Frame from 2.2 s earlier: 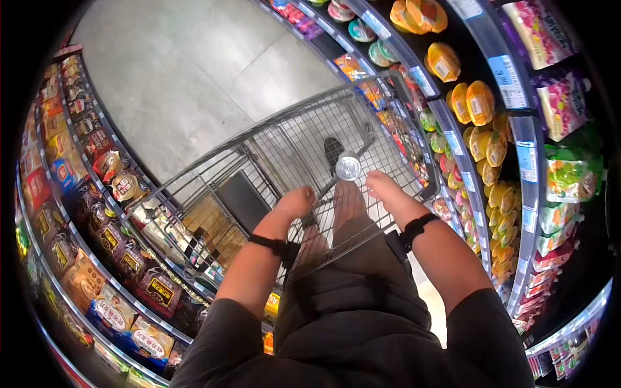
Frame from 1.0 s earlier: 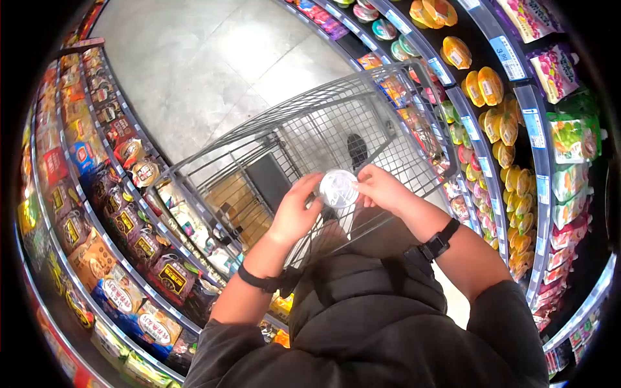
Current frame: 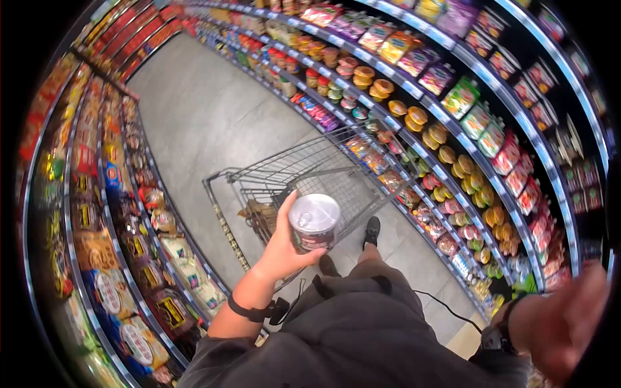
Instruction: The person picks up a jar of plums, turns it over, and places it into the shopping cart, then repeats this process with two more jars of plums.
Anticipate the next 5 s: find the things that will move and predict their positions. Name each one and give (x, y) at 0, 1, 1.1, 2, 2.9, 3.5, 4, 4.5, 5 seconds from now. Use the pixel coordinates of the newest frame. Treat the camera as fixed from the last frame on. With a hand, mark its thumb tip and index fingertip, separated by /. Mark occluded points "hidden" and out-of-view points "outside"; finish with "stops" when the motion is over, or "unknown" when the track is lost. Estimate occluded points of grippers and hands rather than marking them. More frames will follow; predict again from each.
short wide plum jar with silver lid: (313, 222) (485, 292) (493, 297) (535, 279) (570, 238) (588, 240) (589, 227) (584, 222) (584, 221)
left hand: (324, 251)/(293, 191) (472, 313)/(489, 259) (479, 316)/(500, 265) (529, 299)/(543, 252) (571, 253)/(574, 214) (583, 258)/(592, 221) (584, 240)/(593, 211) (578, 234)/(590, 208) (579, 233)/(589, 212)

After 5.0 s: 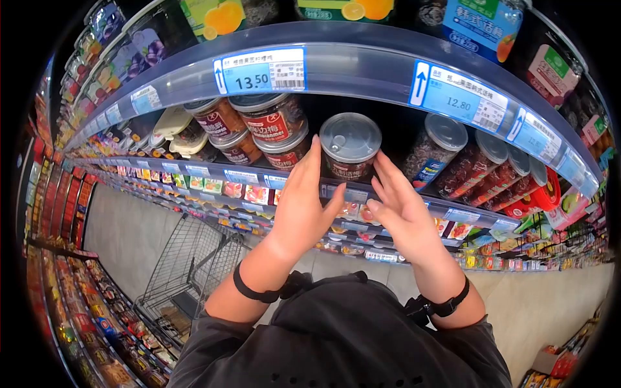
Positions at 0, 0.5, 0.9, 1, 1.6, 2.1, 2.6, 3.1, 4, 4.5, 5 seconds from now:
wire shopping cart: (189, 272) (189, 272) (189, 272) (189, 272) (189, 272) (185, 289) (192, 284) (209, 294) (241, 314) (253, 322) (258, 321)
left hand: (341, 186)/(315, 134) (333, 201)/(323, 150) (270, 236)/(279, 212) (230, 249)/(235, 234) (179, 310)/(176, 303) (196, 311)/(190, 303) (212, 313)/(206, 306) (226, 324)/(226, 320) (264, 343)/(261, 341) (283, 327)/(283, 333) (289, 323)/(291, 331)
right hand: (370, 202)/(382, 150) (372, 198)/(378, 149) (376, 210)/(378, 168) (379, 217)/(372, 194) (250, 264)/(244, 248) (278, 312)/(269, 303) (301, 337)/(295, 335) (374, 361)/(375, 360) (465, 366)/(470, 364) (473, 364)/(478, 362) (478, 366)/(484, 363)

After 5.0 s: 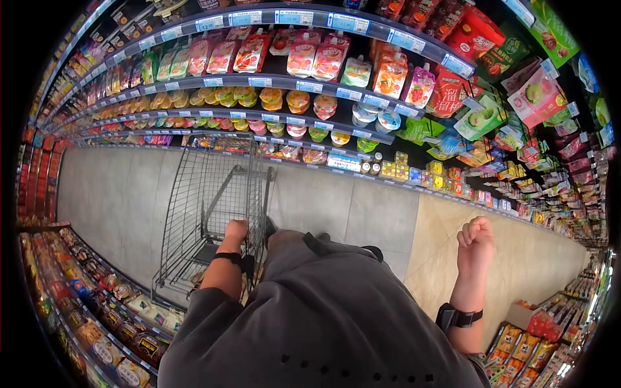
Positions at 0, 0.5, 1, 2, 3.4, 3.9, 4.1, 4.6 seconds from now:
tall jar of dark plums with blue label: (355, 3) (355, 3) (355, 3) (355, 3) outside outside (343, 0) (335, 72)
left hand: (246, 216)/(249, 227) (249, 218)/(247, 224) (250, 218)/(250, 223) (250, 181)/(248, 182) outside (344, 3)/outside (347, 14)/outside (354, 81)/(319, 52)
right hand: (471, 229)/(477, 221) (466, 225)/(472, 217) (469, 242)/(475, 235) (467, 221)/(466, 209) (372, 20)/outside (393, 26)/outside (407, 34)/(381, 4) (411, 86)/(384, 67)

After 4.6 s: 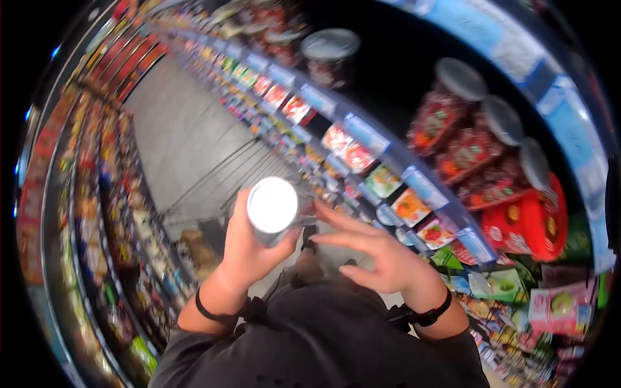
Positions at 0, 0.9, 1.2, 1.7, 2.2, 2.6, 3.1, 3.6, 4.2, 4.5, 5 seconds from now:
tall jar of dark plums with blue label: (280, 209) (189, 274) (169, 286) (169, 289) (174, 255) (203, 244) (241, 255) (249, 251) stops
left hand: (295, 226)/(271, 183) (166, 288)/(153, 265) (138, 304)/(138, 289) (153, 308)/(150, 295) (154, 272)/(153, 258) (176, 243)/(175, 238) (228, 249)/(221, 245) (239, 247)/(236, 247) (218, 244)/(216, 242) (189, 249)/(186, 246) (164, 283)/(160, 281)
right hand: (350, 264)/(316, 237) (209, 297)/(204, 268) (175, 295)/(170, 274) (154, 297)/(142, 278) (161, 245)/(155, 230) (198, 225)/(203, 222) (235, 257)/(236, 253) (232, 241)/(239, 243) (128, 162)/(124, 154) (97, 199)/(89, 191) (75, 281)/(65, 275)

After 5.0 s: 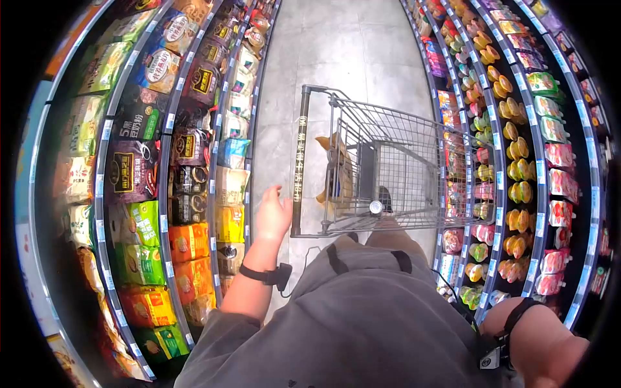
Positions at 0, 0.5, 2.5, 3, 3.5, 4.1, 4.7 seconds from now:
wire shopping cart: (388, 165) (389, 193) (401, 174) (400, 168) (393, 153) stops
left hand: (286, 198)/(278, 186) (293, 203)/(285, 192) (318, 232)/(294, 212) (371, 248)/(357, 228) (457, 271)/(468, 253) (563, 328)/(574, 329) unknown

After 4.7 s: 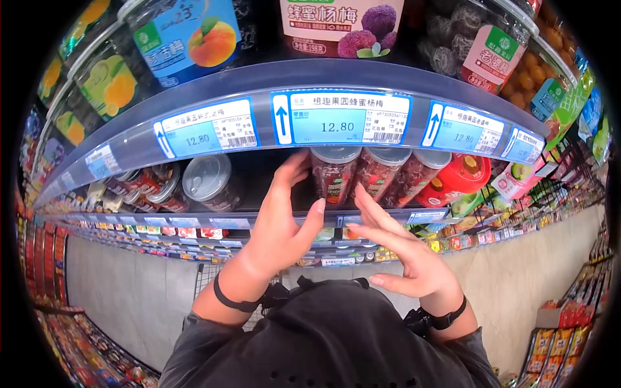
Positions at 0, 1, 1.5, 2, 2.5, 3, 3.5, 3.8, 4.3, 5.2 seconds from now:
tall jar of red plums with red label: (334, 175) (310, 215) (283, 226) (282, 270) (359, 324) (372, 337) outside outside outside outside
left hand: (320, 199)/(302, 149) (313, 232)/(301, 180) (291, 246)/(271, 211) (298, 283)/(251, 257) (378, 340)/(341, 320) (364, 355)/(339, 346) outside/(290, 385) outside outside outside
right hand: (373, 277)/(349, 227) (356, 286)/(332, 248) (337, 279)/(313, 247) (343, 284)/(329, 248) (391, 313)/(366, 276) (407, 331)/(392, 299) outside/(318, 386) outside outside outside

